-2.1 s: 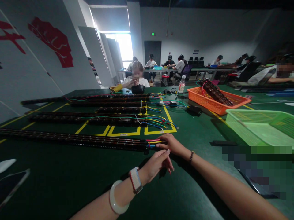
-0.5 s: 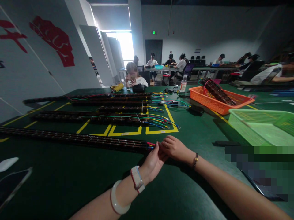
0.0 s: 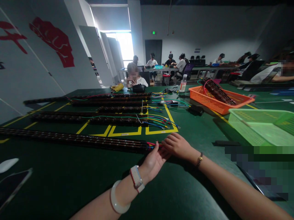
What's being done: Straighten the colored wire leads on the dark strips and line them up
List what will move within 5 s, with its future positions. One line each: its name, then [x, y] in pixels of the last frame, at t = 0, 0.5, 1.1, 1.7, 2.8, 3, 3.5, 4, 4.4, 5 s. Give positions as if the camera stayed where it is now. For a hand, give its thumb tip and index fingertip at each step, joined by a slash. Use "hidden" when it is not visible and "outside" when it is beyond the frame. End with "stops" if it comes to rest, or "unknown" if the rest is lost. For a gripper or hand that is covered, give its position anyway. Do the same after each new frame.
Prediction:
long dark strip with red, yellow and blue leads: [78, 139] [77, 139] [79, 137] [83, 134] [86, 135] stops
left hand: [158, 141]/[166, 145] [158, 141]/[168, 144] [158, 138]/[168, 143] [158, 135]/[167, 139] [159, 138]/[165, 143] [158, 137]/[165, 143] [164, 140]/[169, 148] [172, 145]/[171, 162] stops
right hand: [165, 148]/[162, 145] [161, 143]/[166, 146] [158, 129]/[162, 134] [166, 138]/[172, 143] [166, 141]/[172, 145] [164, 144]/[170, 146] [165, 140]/[171, 144] [165, 138]/[173, 143] [162, 138]/[159, 131] [157, 144]/[162, 141]

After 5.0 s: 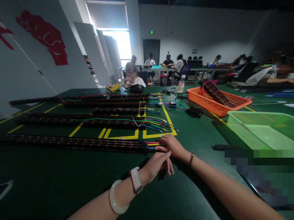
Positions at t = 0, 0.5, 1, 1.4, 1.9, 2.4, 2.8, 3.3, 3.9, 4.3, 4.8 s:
left hand: [171, 151]/[169, 169] [165, 145]/[169, 160] [157, 141]/[163, 145] [158, 141]/[164, 144] [156, 141]/[166, 145] [156, 141]/[168, 145] [156, 141]/[168, 147] [156, 142]/[167, 146] [156, 144]/[166, 151] [157, 144]/[164, 150] [156, 142]/[162, 149]
right hand: [155, 149]/[160, 146] [157, 147]/[160, 147] [160, 147]/[157, 146] [162, 150]/[156, 148] [165, 147]/[165, 148] [161, 141]/[166, 144] [160, 132]/[161, 135] [165, 141]/[170, 146] [163, 140]/[167, 145] [163, 140]/[169, 145] [162, 151]/[168, 152]

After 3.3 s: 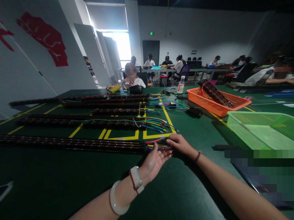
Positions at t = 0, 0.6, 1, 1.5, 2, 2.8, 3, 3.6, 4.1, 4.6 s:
long dark strip with red, yellow and blue leads: [76, 144] [76, 144] [76, 144] [77, 144] [76, 144] [75, 145] [74, 145] [70, 145] [62, 148] [58, 150]
left hand: [156, 142]/[167, 146] [157, 144]/[166, 151] [157, 145]/[165, 151] [157, 143]/[163, 150] [160, 143]/[167, 155] [169, 150]/[168, 167] [170, 151]/[168, 167] [172, 154]/[169, 170] [107, 142]/[112, 144] [64, 137]/[57, 137]
right hand: [165, 141]/[171, 146] [163, 140]/[168, 145] [163, 140]/[169, 145] [162, 152]/[168, 152] [162, 148]/[168, 149] [160, 148]/[160, 138] [158, 148]/[157, 138] [155, 150]/[156, 142] [155, 149]/[157, 143] [156, 146]/[159, 144]

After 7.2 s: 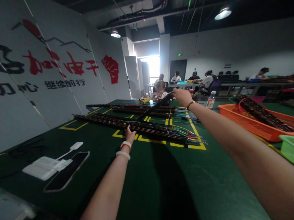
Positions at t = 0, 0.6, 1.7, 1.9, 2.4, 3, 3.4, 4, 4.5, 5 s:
long dark strip with red, yellow and blue leads: [129, 128] [124, 125] [121, 124] stops
short dark strip with yellow, green and blue leads: [155, 107] [192, 82] [143, 163] [141, 167] [142, 166] [140, 148] [141, 147] [141, 146] stops
left hand: [137, 132]/[131, 124] [131, 123]/[128, 121] [157, 168]/[152, 161] outside [234, 210]/outside [224, 204]/outside [220, 194]/[227, 212] [216, 190]/[223, 204] [186, 166]/[194, 170] [183, 160]/[184, 161]
right hand: [172, 94]/[175, 93] [228, 22]/[236, 35] [187, 177]/[191, 177] [190, 185]/[191, 183] [195, 185]/[194, 184] [181, 159]/[183, 164] [184, 163]/[182, 165] [185, 162]/[182, 163] [182, 164]/[183, 167] [184, 170]/[179, 165]

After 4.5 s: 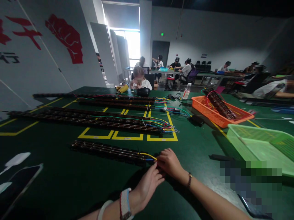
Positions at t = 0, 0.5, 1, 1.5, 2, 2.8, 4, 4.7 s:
left hand: [157, 165]/[165, 166] [156, 159]/[157, 159] [155, 158]/[160, 158] [154, 157]/[160, 160] [153, 157]/[160, 161] [154, 156]/[160, 160] [153, 157]/[158, 164] [153, 157]/[157, 164]
right hand: [155, 161]/[156, 163] [157, 166]/[153, 162] [163, 165]/[162, 162] [164, 157]/[163, 157] [158, 144]/[157, 143] [165, 182]/[171, 174] [167, 155]/[166, 154] [164, 151]/[164, 151]

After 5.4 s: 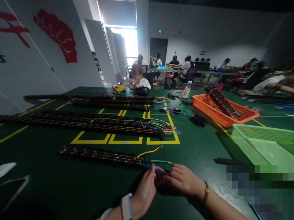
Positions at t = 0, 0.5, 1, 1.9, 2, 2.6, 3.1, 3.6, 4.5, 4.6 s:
left hand: [155, 165]/[161, 170] [160, 169]/[163, 176] [161, 171]/[165, 177] [162, 171]/[172, 182] [160, 168]/[173, 182] [153, 165]/[159, 164] [155, 166]/[162, 167] [155, 166]/[163, 167] stops
right hand: [168, 181]/[164, 179] [166, 170]/[162, 168] [163, 154]/[159, 150] [156, 170]/[160, 171] [156, 169]/[160, 170] [158, 171]/[153, 167] [157, 169]/[156, 169] [158, 170]/[155, 170] [158, 167]/[156, 171] [158, 166]/[155, 170]

